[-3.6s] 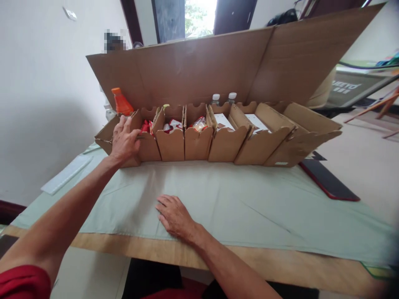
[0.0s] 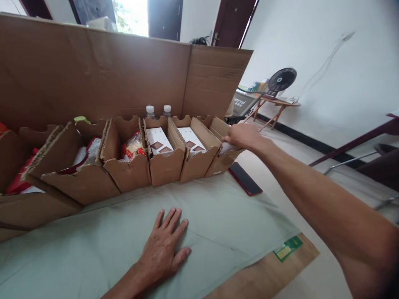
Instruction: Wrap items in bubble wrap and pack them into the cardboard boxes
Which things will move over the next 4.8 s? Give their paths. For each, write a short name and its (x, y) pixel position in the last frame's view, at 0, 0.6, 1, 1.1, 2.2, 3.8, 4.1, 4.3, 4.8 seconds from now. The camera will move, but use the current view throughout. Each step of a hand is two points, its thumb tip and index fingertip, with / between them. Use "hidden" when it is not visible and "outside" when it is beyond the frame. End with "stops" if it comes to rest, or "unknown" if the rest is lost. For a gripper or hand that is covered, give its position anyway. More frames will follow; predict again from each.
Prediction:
bubble wrap piece: (226, 148) (155, 249) (156, 251) (155, 250) (162, 257) (155, 250) stops
left hand: (187, 248)/(188, 222) (148, 267)/(151, 243) (144, 266)/(147, 250) (136, 257)/(134, 240) (143, 258)/(150, 237) (151, 265)/(158, 251) (151, 265)/(158, 250) (151, 264)/(158, 250) (150, 265)/(155, 252)
right hand: (217, 133)/(225, 135) (193, 254)/(181, 237) (193, 141)/(194, 148) (189, 135)/(195, 142) (186, 152)/(193, 150) unknown

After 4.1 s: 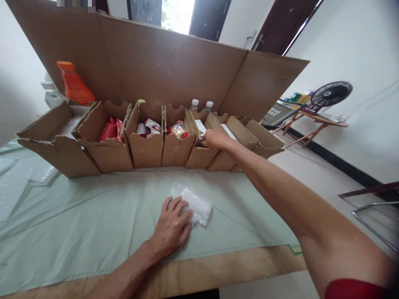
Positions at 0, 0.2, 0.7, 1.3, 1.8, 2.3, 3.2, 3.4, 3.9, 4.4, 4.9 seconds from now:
bubble wrap piece: hidden (203, 138) (201, 138) (187, 213) (188, 211) (181, 217) stops
bubble wrap piece: hidden hidden hidden hidden hidden (188, 106) (187, 206) (184, 209) stops
bubble wrap piece: hidden hidden hidden hidden hidden hidden hidden (142, 97) (172, 194) (170, 194) (149, 193)
left hand: (186, 222)/(193, 214) (186, 222)/(192, 214) (186, 221)/(191, 214) (184, 216)/(186, 200) (185, 216)/(186, 200) (183, 215)/(173, 192) (188, 213)/(181, 194) (183, 208)/(174, 184) (170, 208)/(172, 192) (174, 208)/(173, 192) (161, 209)/(134, 187)
right hand: (200, 141)/(202, 142) (201, 144)/(203, 143) (206, 133)/(209, 134) (201, 189)/(193, 182) (181, 136)/(175, 138) (200, 117)/(197, 120) (138, 121)/(137, 120) (149, 91)/(146, 90) (158, 145)/(160, 149) (118, 137)/(116, 141) (153, 118)/(157, 123)

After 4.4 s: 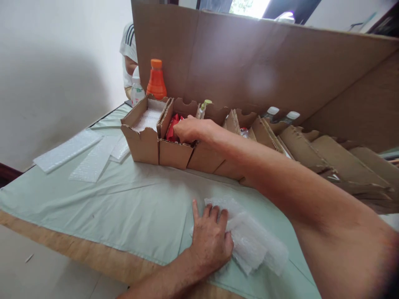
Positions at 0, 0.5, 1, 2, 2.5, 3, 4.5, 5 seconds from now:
bubble wrap piece: hidden (245, 133) (235, 245) (220, 242) (216, 247) (216, 247) (110, 170) (113, 163)
bubble wrap sheet: (150, 117) (150, 117) (150, 117) (159, 108) (157, 110) hidden (93, 153) (89, 146)
left hand: (229, 233)/(228, 213) (232, 239)/(218, 208) (225, 226)/(221, 197) (170, 108)/(165, 103) (168, 106)/(162, 102) unknown
right hand: (184, 139)/(181, 143) (271, 139)/(266, 143) (238, 233)/(234, 209) (213, 228)/(211, 208) (212, 228)/(209, 208) (212, 232)/(211, 209) (113, 182)/(105, 149) (123, 189)/(117, 168)

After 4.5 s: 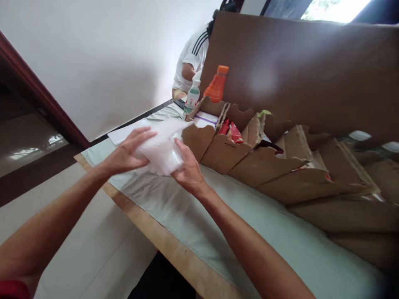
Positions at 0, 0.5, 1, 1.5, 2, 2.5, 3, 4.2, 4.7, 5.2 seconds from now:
bubble wrap piece: (170, 156) (166, 153) (157, 157) stops
bubble wrap sheet: (159, 140) (148, 133) (146, 137) hidden hidden hidden hidden hidden (144, 140) (144, 140)
left hand: (149, 158)/(158, 134) (145, 141)/(149, 127) (149, 142)/(149, 132) unknown
right hand: (168, 167)/(171, 138) (167, 176)/(166, 157) (161, 179)/(159, 160) (254, 251)/(247, 238) outside outside unknown

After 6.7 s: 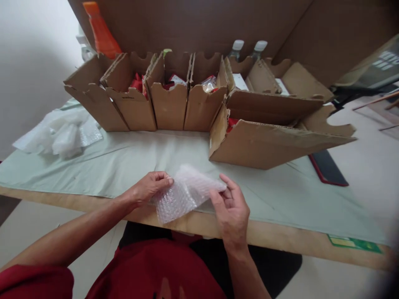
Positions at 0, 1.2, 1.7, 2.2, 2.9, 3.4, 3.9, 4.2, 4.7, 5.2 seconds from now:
bubble wrap piece: (186, 193) (179, 178) (175, 180) (175, 184) (188, 185) (188, 189) (187, 188) (186, 188) (181, 173) (182, 175)
left hand: (178, 180)/(167, 185) (139, 157)/(140, 147) (167, 166)/(165, 152) (162, 172)/(166, 156) (165, 164)/(166, 153) (143, 167)/(141, 166) (177, 138)/(182, 125) (155, 205)/(176, 196) (165, 194)/(168, 180) (168, 194)/(168, 180)
right hand: (212, 188)/(219, 175) (240, 199)/(237, 196) (248, 186)/(248, 174) (326, 259)/(328, 247) (274, 212)/(271, 201) (232, 193)/(234, 201) (207, 223)/(204, 205) (206, 224)/(196, 220) (209, 208)/(209, 188) (201, 215)/(189, 199)

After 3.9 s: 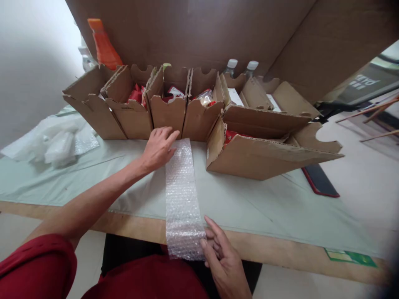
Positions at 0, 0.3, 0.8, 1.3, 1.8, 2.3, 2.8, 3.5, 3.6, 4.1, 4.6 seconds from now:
bubble wrap piece: (183, 199) (183, 200) (177, 183) (179, 185) (181, 185) (177, 174) (179, 180) (181, 184) (182, 191) (205, 214) hidden
left hand: (173, 148)/(179, 135) (150, 219)/(173, 209) (161, 207)/(164, 192) (164, 207)/(164, 191) (165, 214)/(170, 198) (166, 196)/(170, 183) (167, 192)/(169, 182) (159, 196)/(156, 182) (165, 202)/(164, 190) (197, 210)/(194, 197) (241, 160)/(250, 163)
right hand: (204, 238)/(201, 218) (203, 240)/(193, 235) (207, 222)/(206, 200) (198, 229)/(186, 212) (190, 210)/(182, 203) (189, 202)/(182, 196) (186, 207)/(181, 196) (190, 200)/(187, 190) (190, 202)/(188, 193) (225, 225)/(218, 210) unknown

